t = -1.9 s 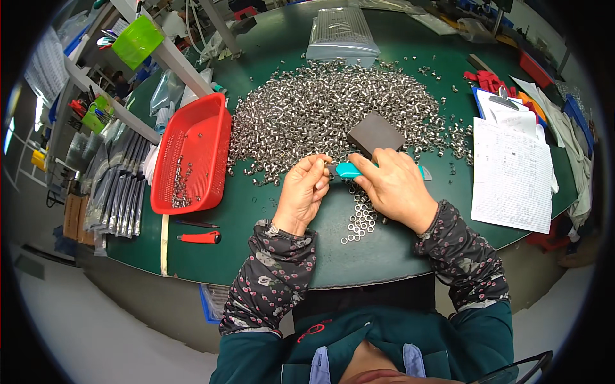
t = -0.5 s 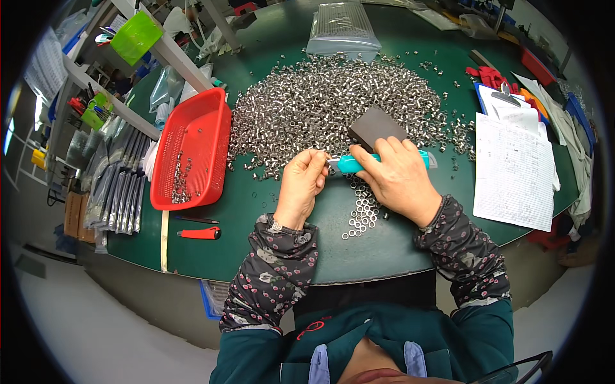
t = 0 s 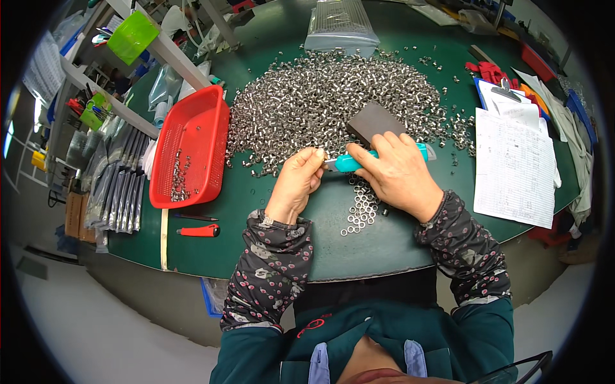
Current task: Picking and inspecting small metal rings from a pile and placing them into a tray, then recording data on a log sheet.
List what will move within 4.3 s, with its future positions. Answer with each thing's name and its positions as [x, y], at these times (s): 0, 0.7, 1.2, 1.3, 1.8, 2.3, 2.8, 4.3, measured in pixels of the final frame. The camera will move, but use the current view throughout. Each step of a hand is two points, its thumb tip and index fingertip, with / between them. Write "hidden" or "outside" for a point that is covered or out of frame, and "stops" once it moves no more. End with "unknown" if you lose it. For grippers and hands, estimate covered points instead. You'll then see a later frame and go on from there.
teal utility knife: [381, 158] [387, 151] [388, 148] [383, 155] [375, 163] [377, 164] [382, 155] [391, 140]
small metal ring: [324, 159] [332, 171] [331, 158] [327, 151] [326, 150] [327, 154] [327, 152] hidden
left hand: [319, 149]/[325, 160] [329, 162]/[330, 172] [322, 154]/[329, 160] [318, 151]/[323, 147] [320, 153]/[322, 146] [320, 154]/[324, 149] [319, 154]/[327, 150] [343, 174]/[339, 168]
right hand: [362, 172]/[354, 149] [375, 168]/[360, 152] [374, 165]/[361, 143] [368, 166]/[363, 139] [360, 171]/[357, 151] [361, 170]/[358, 153] [366, 166]/[359, 142] [377, 145]/[387, 126]

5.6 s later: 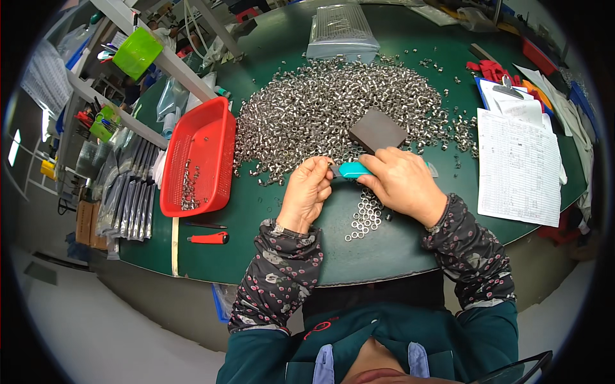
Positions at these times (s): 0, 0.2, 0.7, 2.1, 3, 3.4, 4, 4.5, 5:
teal utility knife: [382, 171] [383, 168] [387, 164] [381, 171] [384, 166] [385, 163] [373, 162] [365, 165] [453, 111]
small metal ring: [331, 164] [330, 164] [331, 170] [331, 160] [330, 163] [330, 164] [336, 165] [334, 164] [344, 169]
right hand: [363, 180]/[368, 166] [364, 180]/[368, 164] [370, 180]/[369, 163] [365, 177]/[367, 165] [366, 178]/[366, 157] [368, 178]/[365, 155] [353, 176]/[361, 150] [352, 169]/[353, 161] [447, 117]/[454, 114]

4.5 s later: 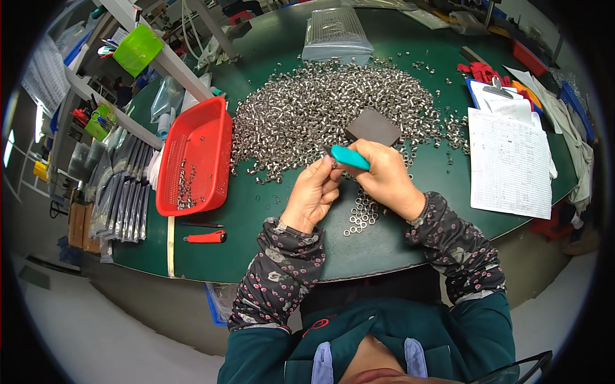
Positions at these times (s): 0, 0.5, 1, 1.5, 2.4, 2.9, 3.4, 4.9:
teal utility knife: [362, 162] [445, 111] [378, 165] [400, 139] [376, 166] [374, 171] [374, 170] [386, 158]
small metal ring: [332, 162] [342, 167] [352, 172] hidden hidden hidden hidden hidden
small metal ring: hidden hidden hidden [355, 191] [328, 157] [328, 160] [326, 162] [333, 177]
right hand: [349, 166]/[350, 158] [440, 116]/[446, 114] [356, 169]/[368, 153] [386, 142]/[392, 133] [367, 174]/[364, 155] [362, 178]/[357, 164] [362, 179]/[358, 162] [373, 176]/[361, 158]

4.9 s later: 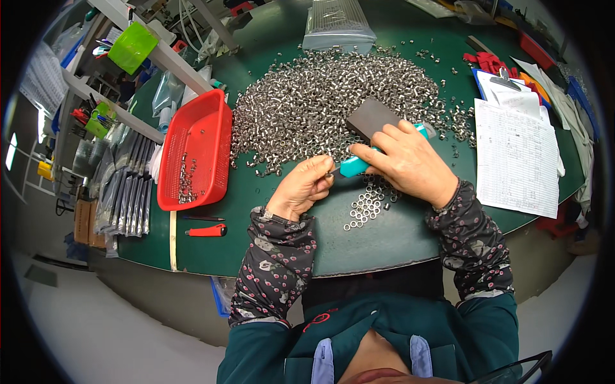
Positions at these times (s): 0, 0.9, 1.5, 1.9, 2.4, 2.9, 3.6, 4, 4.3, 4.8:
teal utility knife: [386, 150] [375, 162] [376, 162] [379, 158] [379, 156] [372, 146] [387, 136] [376, 153] [374, 161] [374, 162]
small metal ring: [332, 169] [325, 150] [325, 153] [325, 154] [325, 155] [346, 163] hidden hidden hidden hidden
small metal ring: hidden hidden hidden hidden hidden hidden [350, 169] [326, 151] stops
left hand: [327, 158]/[329, 172] [318, 149]/[321, 145] [317, 150]/[322, 148] [317, 150]/[324, 151] [316, 147]/[326, 155] [338, 156]/[347, 171] [347, 176]/[341, 166] [317, 152]/[320, 148] stops
right hand: [373, 169]/[360, 150] [364, 166]/[360, 154] [362, 169]/[360, 154] [363, 169]/[361, 149] [365, 167]/[359, 146] [355, 160]/[368, 131] [380, 140]/[384, 128] [367, 162]/[372, 144] [363, 170]/[361, 152] [362, 171]/[359, 154]

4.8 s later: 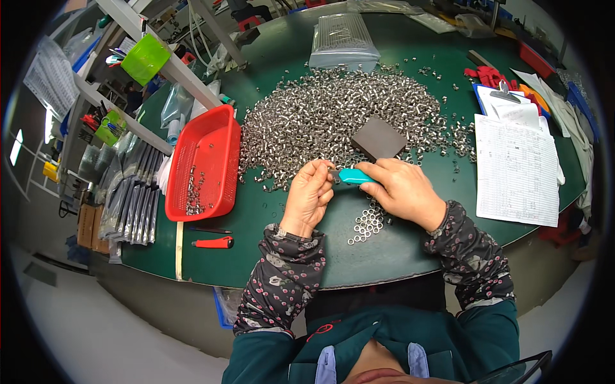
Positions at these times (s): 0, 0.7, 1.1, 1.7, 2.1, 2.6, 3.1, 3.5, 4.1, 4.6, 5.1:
teal utility knife: [378, 179] [382, 173] [385, 170] [389, 162] [389, 162] [379, 175] [381, 174] [384, 168] [376, 165] [385, 157] [388, 154]
small metal ring: [332, 169] [329, 172] [333, 177] [343, 188] [333, 170] [331, 166] [332, 169] [330, 170] [339, 171] [335, 175] hidden
left hand: [320, 165]/[329, 164] [320, 163]/[328, 170] [327, 169]/[330, 179] [338, 180]/[339, 190] [324, 165]/[330, 170] [322, 166]/[326, 160] [322, 167]/[329, 164] [323, 168]/[330, 165] [327, 165]/[337, 174] [328, 165]/[338, 179] [348, 186]/[338, 182]
right hand: [366, 187]/[363, 171] [368, 187]/[363, 166] [373, 187]/[364, 166] [382, 177]/[364, 167] [378, 179]/[369, 154] [368, 183]/[363, 165] [367, 184]/[362, 163] [372, 183]/[364, 159] [358, 178]/[368, 155] [381, 162]/[386, 151] [385, 159]/[388, 146]

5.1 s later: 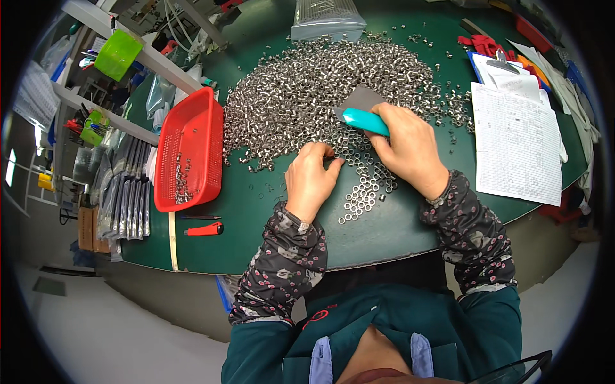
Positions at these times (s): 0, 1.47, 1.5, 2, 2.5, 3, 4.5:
teal utility knife: [379, 126] [370, 151] [370, 151] [373, 146] [374, 145] [379, 138] [372, 143]
small metal ring: [338, 156] [317, 144] [317, 145] [316, 146] [318, 151] [326, 160] [316, 146]
left hand: [339, 161]/[328, 158] [307, 140]/[314, 140] [307, 140]/[314, 141] [308, 140]/[315, 144] [309, 140]/[319, 151] [320, 152]/[324, 163] [308, 144]/[314, 142]
right hand: [376, 131]/[377, 117] [358, 161]/[357, 144] [357, 161]/[356, 144] [359, 161]/[357, 140] [362, 162]/[359, 141] [368, 157]/[358, 140] [358, 159]/[356, 137]

